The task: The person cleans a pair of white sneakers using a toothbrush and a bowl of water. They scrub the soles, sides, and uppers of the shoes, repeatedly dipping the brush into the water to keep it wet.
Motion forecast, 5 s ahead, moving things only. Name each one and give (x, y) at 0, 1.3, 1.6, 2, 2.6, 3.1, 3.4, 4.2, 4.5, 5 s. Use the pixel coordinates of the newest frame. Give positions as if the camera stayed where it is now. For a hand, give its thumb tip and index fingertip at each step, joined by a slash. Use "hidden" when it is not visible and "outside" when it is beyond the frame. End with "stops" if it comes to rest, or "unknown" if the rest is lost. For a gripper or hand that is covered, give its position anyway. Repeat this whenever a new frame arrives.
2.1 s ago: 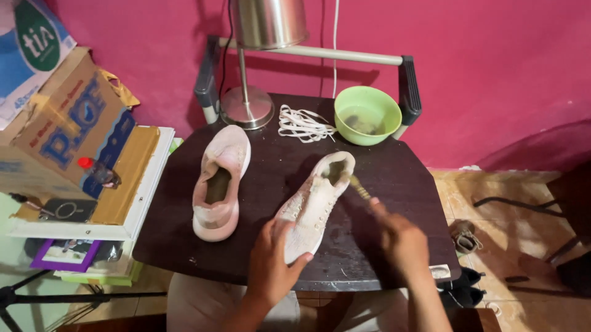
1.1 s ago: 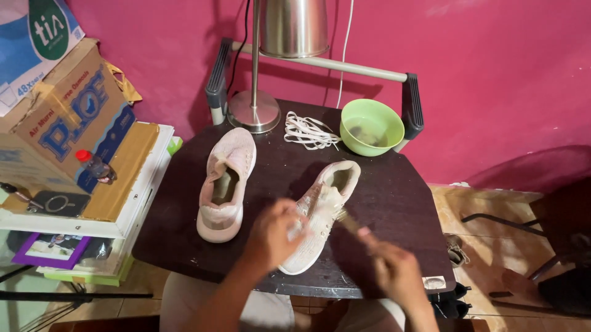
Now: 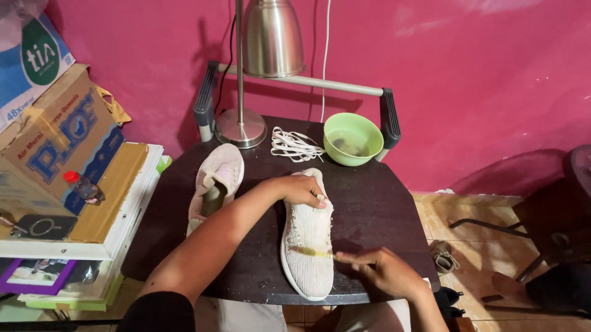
yellow toothbrush: (328, 255) (333, 225) (333, 216) (337, 229) (339, 244) (341, 226) (346, 215) (339, 245) (342, 232) (342, 223)
left hand: (326, 206)/(306, 200) (322, 198)/(316, 199) (321, 197)/(315, 198) (322, 196)/(315, 196) (319, 203)/(315, 205) (313, 201)/(311, 199) (312, 201)/(310, 199) (310, 201)/(309, 199) (307, 198)/(306, 198) (299, 197)/(300, 199)
right hand: (364, 262)/(338, 249) (363, 229)/(343, 226) (358, 228)/(340, 224) (365, 232)/(348, 232) (361, 241)/(347, 237) (360, 233)/(345, 223) (360, 231)/(347, 222) (359, 244)/(345, 238) (363, 241)/(349, 232) (361, 235)/(350, 224)

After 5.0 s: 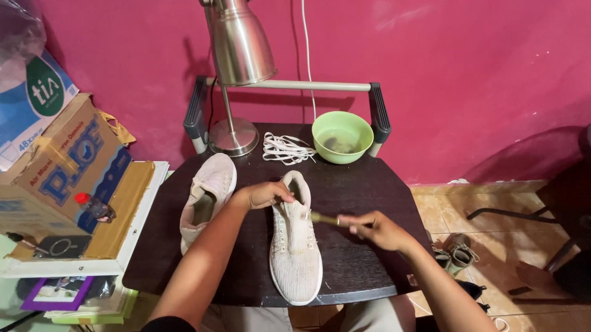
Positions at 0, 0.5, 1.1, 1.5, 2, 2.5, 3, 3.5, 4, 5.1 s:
white knit sneaker: (295, 238) (295, 237) (297, 239) (295, 238) (295, 238) (295, 240) (295, 245) (305, 244) (305, 227) (305, 224)
yellow toothbrush: (332, 221) (332, 217) (340, 211) (329, 242) (337, 246) (319, 205) (350, 193) (360, 199) (369, 180) (361, 232)
left hand: (291, 200)/(292, 201) (292, 201)/(300, 200) (282, 213)/(283, 212) (273, 213)/(278, 216) (287, 218)/(278, 212) (302, 244)/(282, 211) (316, 264)/(292, 204) (307, 255)/(305, 195) (307, 230)/(301, 183) (303, 223)/(302, 182)
right hand: (352, 232)/(340, 222) (347, 230)/(335, 219) (352, 222)/(340, 208) (350, 247)/(334, 239) (358, 241)/(341, 232) (345, 229)/(329, 207) (373, 211)/(363, 195) (375, 207)/(366, 195) (375, 203)/(372, 184) (363, 269)/(363, 245)

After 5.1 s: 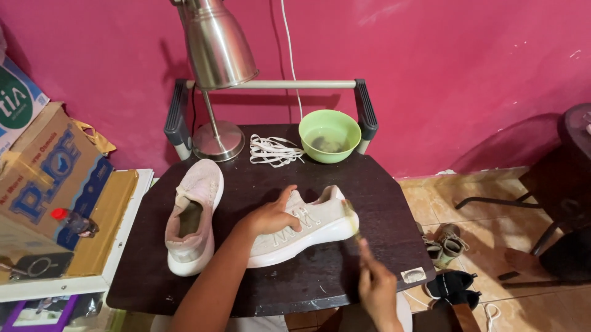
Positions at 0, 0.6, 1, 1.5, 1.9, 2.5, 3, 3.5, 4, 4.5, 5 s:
white knit sneaker: (300, 229) (304, 231) (304, 231) (301, 229) (300, 229) (301, 229) (300, 229) (302, 231) (303, 234) (307, 247) (306, 267)
yellow toothbrush: (356, 232) (363, 230) (360, 232) (313, 259) (324, 255) (320, 253) (312, 253) (333, 247) (364, 235) (366, 249) (350, 260)
left hand: (297, 228)/(294, 186) (299, 233)/(298, 188) (300, 233)/(298, 188) (299, 226)/(297, 187) (298, 225)/(296, 188) (297, 216)/(297, 193) (295, 213)/(293, 194) (296, 215)/(294, 195) (296, 217)/(294, 198) (302, 236)/(311, 201) (306, 256)/(321, 235)
right hand: (361, 270)/(359, 246) (364, 265)/(367, 241) (362, 267)/(362, 246) (342, 286)/(335, 266) (342, 282)/(334, 285) (338, 285)/(336, 263) (332, 286)/(327, 264) (352, 278)/(351, 255) (366, 271)/(365, 248) (366, 280)/(373, 260) (337, 276)/(338, 271)

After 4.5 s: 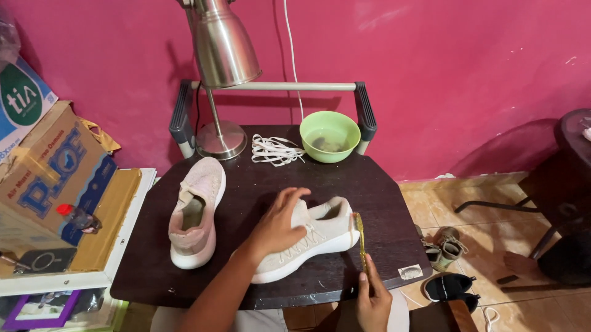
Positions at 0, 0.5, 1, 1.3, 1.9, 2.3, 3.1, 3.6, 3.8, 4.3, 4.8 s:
white knit sneaker: (305, 240) (303, 260) (302, 248) (303, 249) (305, 249) (305, 248) (303, 247) (303, 245) (301, 223) (324, 217) (320, 219)
yellow toothbrush: (362, 244) (347, 255) (316, 224) (317, 224) (325, 232) (326, 220) (357, 217) (367, 221) (390, 224) (387, 220) (374, 221)
left hand: (300, 230)/(310, 196) (303, 249)/(318, 229) (301, 236)/(313, 221) (302, 235)/(309, 224) (309, 241)/(317, 227) (306, 235)/(314, 220) (303, 233)/(314, 219) (303, 230)/(317, 221) (295, 218)/(310, 228) (296, 199)/(306, 205) (302, 217)/(308, 213)
right hand: (362, 275)/(369, 256) (334, 271)/(334, 266) (325, 250)/(322, 240) (328, 253)/(326, 239) (327, 248)/(329, 238) (326, 242)/(323, 234) (336, 239)/(336, 236) (349, 243)/(346, 241) (367, 243)/(364, 241) (369, 240)/(364, 238) (359, 243)/(355, 239)

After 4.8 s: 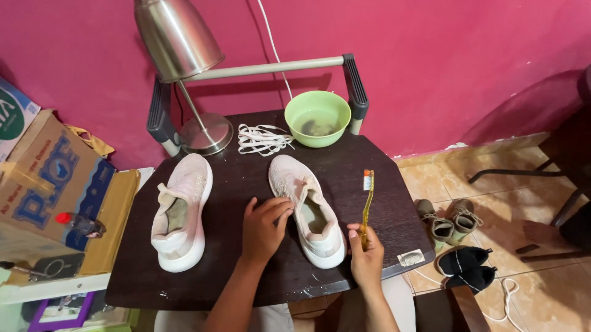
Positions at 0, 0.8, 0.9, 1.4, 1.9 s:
white knit sneaker: (307, 210) (272, 221) (268, 220) stops
yellow toothbrush: (368, 207) (330, 233) (325, 233) (314, 224) (345, 185)
left hand: (288, 210)/(294, 205) (244, 237)/(243, 224) (260, 258)/(239, 225) (235, 249)/(227, 227) (249, 240)/(226, 226)
right hand: (353, 231)/(349, 227) (328, 269)/(315, 261) (326, 266)/(307, 261) (333, 253)/(324, 238) (353, 214)/(351, 199)

